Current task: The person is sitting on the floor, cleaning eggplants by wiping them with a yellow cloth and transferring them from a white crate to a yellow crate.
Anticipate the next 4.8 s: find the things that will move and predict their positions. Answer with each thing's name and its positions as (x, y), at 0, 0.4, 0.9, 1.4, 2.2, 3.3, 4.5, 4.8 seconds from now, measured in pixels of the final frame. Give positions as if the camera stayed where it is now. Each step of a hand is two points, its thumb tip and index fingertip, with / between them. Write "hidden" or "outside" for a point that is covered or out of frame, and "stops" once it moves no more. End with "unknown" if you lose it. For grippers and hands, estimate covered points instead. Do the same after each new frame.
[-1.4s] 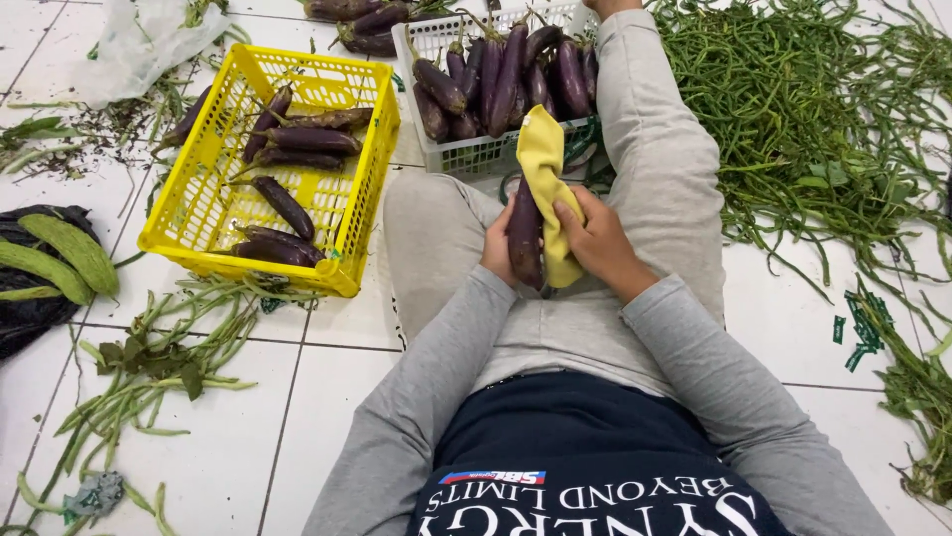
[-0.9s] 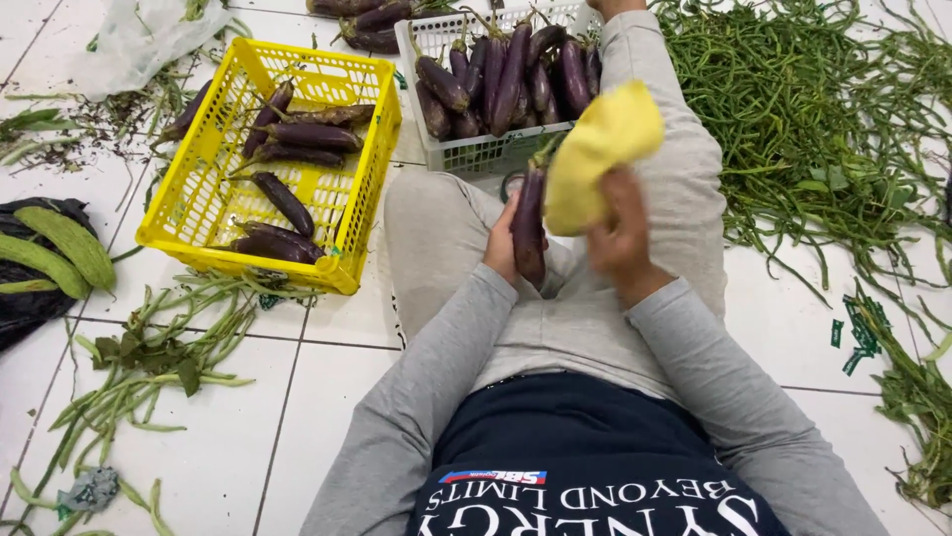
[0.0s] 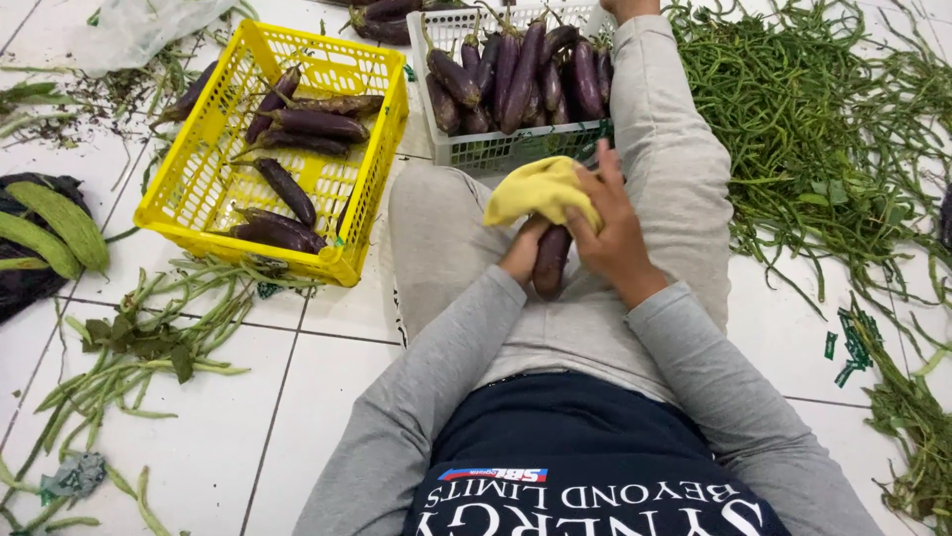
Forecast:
purple eggplant: (553, 243) (531, 214) (519, 207) (546, 230) (538, 219) (525, 258) (523, 225) (540, 258)
yellow cloth: (541, 191) (493, 236) (496, 241) (625, 152) (508, 211) (537, 229) (518, 245) (561, 242)
left hand: (547, 218)/(562, 220) (554, 212)/(562, 215) (554, 211)/(565, 217) (536, 198)/(549, 210) (544, 207)/(556, 219) (532, 211)/(549, 206) (541, 217)/(559, 215) (552, 218)/(568, 216)
right hand: (559, 212)/(561, 175) (520, 267)/(508, 232) (511, 282)/(496, 251) (623, 190)/(636, 162) (523, 273)/(522, 265) (542, 278)/(536, 243) (525, 288)/(523, 258) (560, 243)/(565, 216)

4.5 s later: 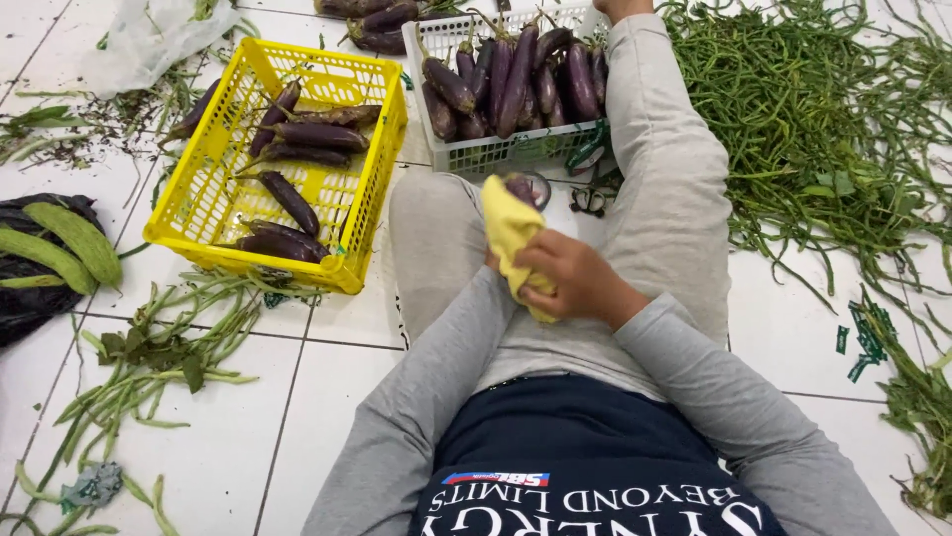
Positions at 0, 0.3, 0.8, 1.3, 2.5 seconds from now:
purple eggplant: (522, 223) (540, 255) (528, 220) (537, 244) (544, 221)
yellow cloth: (515, 243) (558, 238) (523, 244) (545, 239) (546, 254)
right hand: (524, 286)/(521, 255) (557, 239)/(561, 212) (531, 269)/(526, 241) (550, 257)/(548, 230) (547, 269)/(533, 244)

